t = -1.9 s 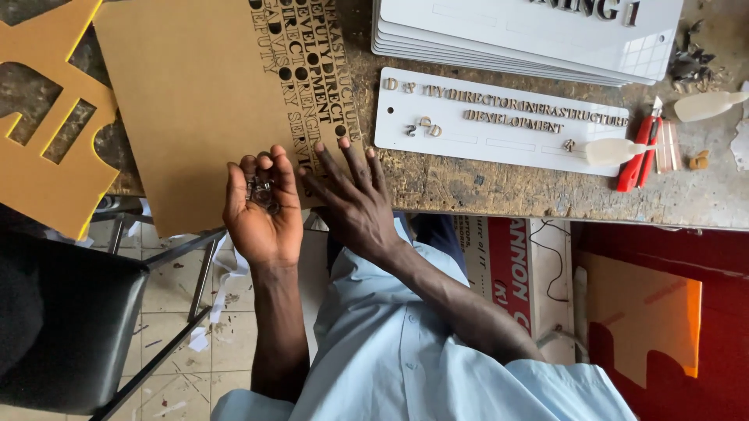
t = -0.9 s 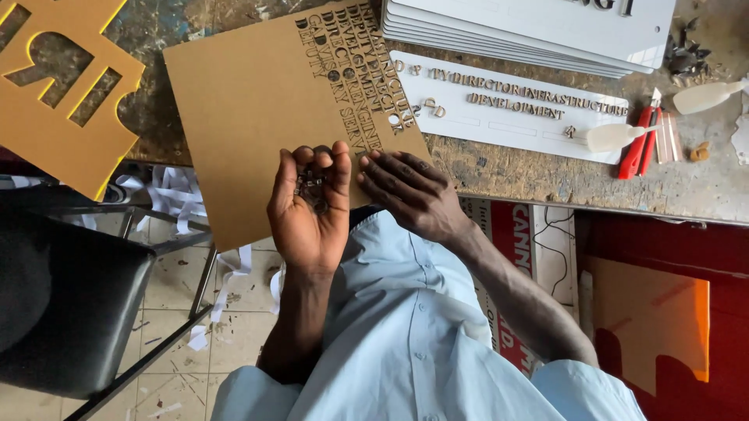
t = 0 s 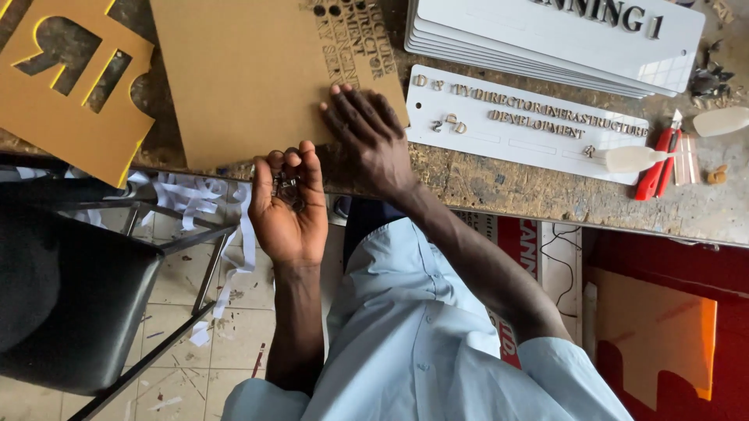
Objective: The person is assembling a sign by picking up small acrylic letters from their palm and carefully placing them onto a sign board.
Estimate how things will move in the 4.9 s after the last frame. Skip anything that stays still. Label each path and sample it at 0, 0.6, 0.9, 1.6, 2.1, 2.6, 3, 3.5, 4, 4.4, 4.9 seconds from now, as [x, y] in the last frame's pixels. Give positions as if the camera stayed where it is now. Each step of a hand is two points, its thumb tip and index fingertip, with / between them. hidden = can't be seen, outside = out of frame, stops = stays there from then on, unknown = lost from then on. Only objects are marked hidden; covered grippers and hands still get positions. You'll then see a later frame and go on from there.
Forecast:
brown sheet with cut-out lettering: [275, 53] [289, 19] [285, 13] [286, 56] [289, 56] [293, 49] [285, 47] [277, 43] [272, 34] [281, 51] [280, 67]
handful of small acrylic letters: [287, 187] [255, 167] [252, 160] [225, 180] [242, 179] [276, 182] [284, 181] [282, 180] [273, 164] [269, 161] [293, 102]
left hand: [256, 169]/[280, 161] [228, 150]/[243, 148] [224, 144]/[241, 135] [193, 169]/[213, 158] [210, 163]/[232, 156] [249, 167]/[269, 159] [259, 164]/[278, 155] [256, 162]/[275, 153] [245, 148]/[267, 138] [237, 145]/[260, 136] [269, 69]/[298, 51]
right hand: [343, 128]/[316, 105] [357, 41]/[325, 11] [336, 37]/[323, 6] [339, 157]/[319, 125] [374, 168]/[370, 165] [382, 156]/[372, 135] [369, 148]/[358, 126] [340, 165]/[334, 155] [313, 163]/[315, 114] [341, 179]/[327, 154] [376, 143]/[369, 124]

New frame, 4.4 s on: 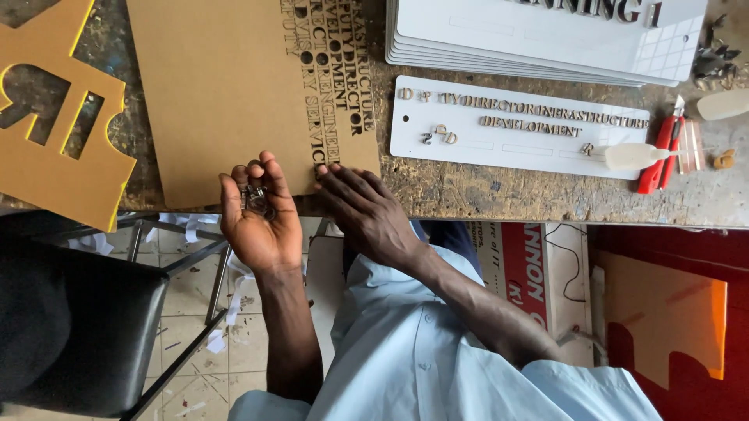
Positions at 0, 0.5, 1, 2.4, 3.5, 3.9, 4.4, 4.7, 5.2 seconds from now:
handful of small acrylic letters: [255, 198] [272, 139] [277, 97] [257, 78] [255, 77] [280, 90] [284, 110] [265, 100] [259, 89]
left hand: [222, 186]/[243, 175] [244, 108]/[272, 86] [263, 68]/[297, 52] [232, 62]/[259, 44] [224, 54]/[257, 32] [247, 72]/[290, 45] [256, 94]/[288, 69] [236, 88]/[262, 67] [230, 77]/[259, 57]
right hand: [330, 211]/[312, 188] [362, 171]/[353, 152] [377, 166]/[369, 153] [321, 58]/[310, 62] [312, 60]/[300, 55] [291, 117]/[275, 99] [292, 123]/[284, 111] [313, 114]/[303, 110] [344, 77]/[338, 62]

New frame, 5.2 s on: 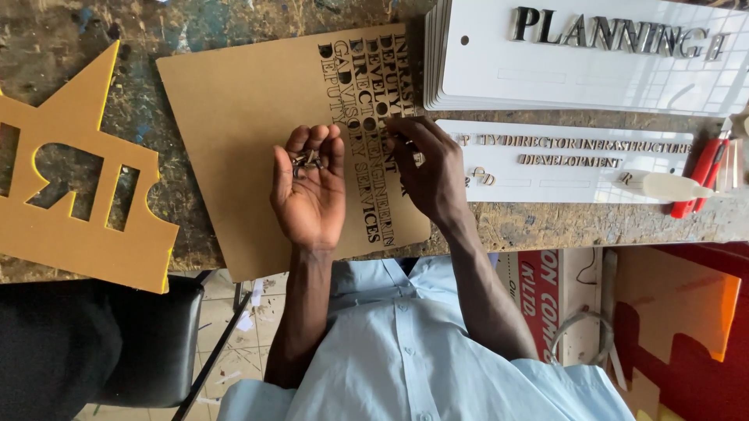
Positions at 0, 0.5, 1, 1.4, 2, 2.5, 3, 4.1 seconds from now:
handful of small acrylic letters: [305, 161] [307, 160] [310, 162] [308, 162] [332, 162] [302, 163] stops
left hand: [275, 152]/[303, 129] [277, 151]/[310, 129] [278, 152]/[311, 130] [277, 152]/[311, 127] [298, 148]/[334, 116] [271, 152]/[303, 121] [274, 150]/[308, 122] [274, 151]/[310, 125]
right hand: [389, 139]/[383, 125] [377, 128]/[367, 123] [376, 128]/[369, 131] [379, 128]/[367, 127] [355, 169]/[350, 158] [376, 103]/[371, 102] [370, 103]/[356, 97] [369, 100]/[361, 91]

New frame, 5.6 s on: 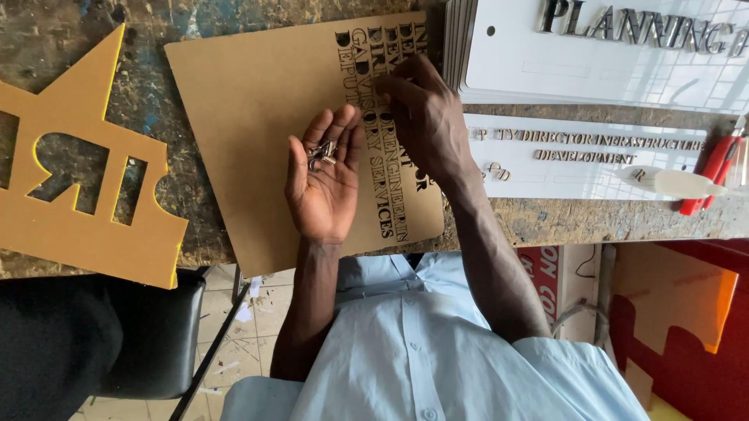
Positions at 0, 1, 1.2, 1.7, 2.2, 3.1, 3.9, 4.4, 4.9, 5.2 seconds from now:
handful of small acrylic letters: [320, 153] [326, 152] [343, 159] [381, 189] [407, 203] [355, 189] [516, 205] [394, 175] [316, 144] [309, 126]
small acrylic letter R: [639, 175] [639, 175] [639, 175] [639, 175] [639, 175] [639, 175] [644, 177] [574, 189] [407, 103] hidden
left hand: [292, 142]/[330, 115] [288, 140]/[329, 101] [294, 145]/[349, 103] [334, 166]/[400, 132] [369, 175]/[426, 152] [318, 172]/[348, 144] [500, 173]/[539, 174] [362, 154]/[395, 131] [276, 123]/[307, 98] [268, 103]/[301, 79]
right hand: [389, 94]/[376, 86] [387, 140]/[372, 131] [364, 177]/[357, 161] [397, 204]/[402, 190] [431, 213]/[434, 196] [500, 211]/[499, 204] [634, 182]/[652, 166] [564, 192]/[580, 178] [410, 110]/[406, 103] [382, 59]/[378, 56]

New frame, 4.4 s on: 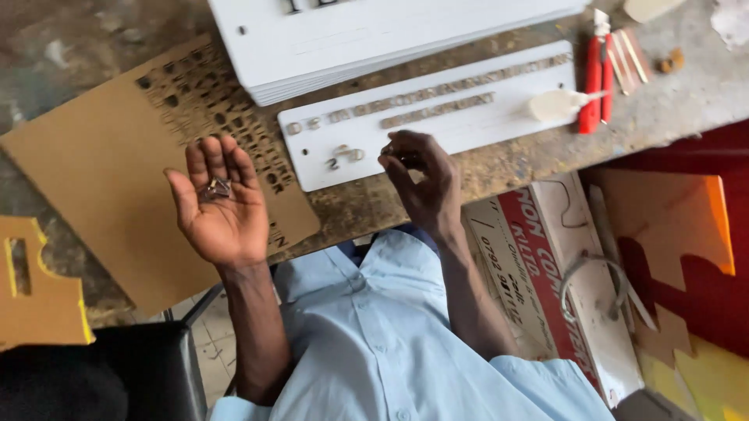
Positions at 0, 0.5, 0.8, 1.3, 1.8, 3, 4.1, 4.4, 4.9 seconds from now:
handful of small acrylic letters: [217, 189] [132, 183] [113, 170] [120, 169] [127, 169] [138, 167] [145, 173] [139, 171] [127, 172]
small acrylic letter R: [385, 151] [202, 121] hidden hidden hidden hidden hidden hidden hidden
left hand: [171, 180]/[192, 151] [86, 177]/[101, 146] [69, 162]/[81, 132] [82, 161]/[92, 134] [90, 162]/[101, 135] [77, 166]/[116, 109] [105, 154]/[130, 116] [101, 156]/[117, 120] [91, 158]/[109, 120]
right hand: [383, 157]/[389, 139] [206, 127]/[194, 122] [177, 89]/[174, 87] [175, 89]/[167, 88] [188, 94]/[165, 86] [145, 165]/[140, 146] [165, 117]/[150, 117] [196, 74]/[177, 77] [192, 74]/[180, 74]

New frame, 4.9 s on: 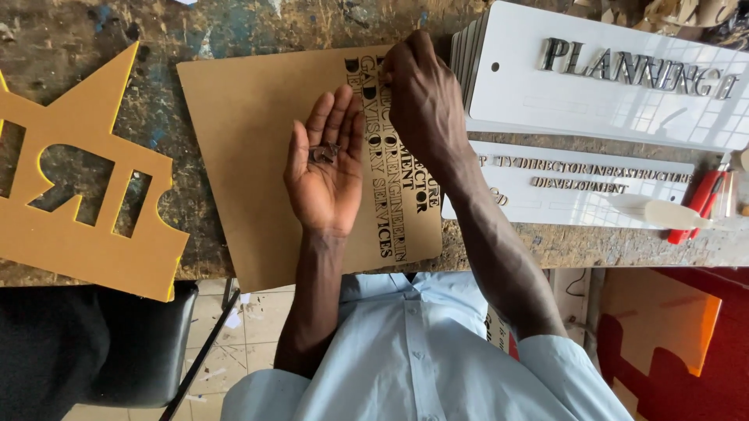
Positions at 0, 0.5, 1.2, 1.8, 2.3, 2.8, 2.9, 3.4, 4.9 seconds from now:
handful of small acrylic letters: [323, 153] [324, 152] [343, 157] [370, 170] [357, 172] [328, 167] [324, 164] [321, 165] [322, 222]
small shiny acrylic letter: hidden hidden hidden hidden [391, 150] [379, 133] [380, 129] [380, 139] [449, 209]
left hand: [295, 127]/[330, 97] [296, 126]/[331, 98] [295, 126]/[344, 87] [326, 139]/[380, 104] [323, 131]/[366, 102] [292, 131]/[329, 103] [286, 131]/[322, 101] [283, 134]/[319, 104] [284, 196]/[318, 166]
right hand: [398, 72]/[394, 71] [405, 69]/[394, 75] [374, 157]/[360, 144] [383, 176]/[382, 160] [400, 156]/[399, 151] [390, 138]/[389, 125] [388, 135]/[382, 117] [382, 152]/[384, 130] [458, 221]/[459, 203]

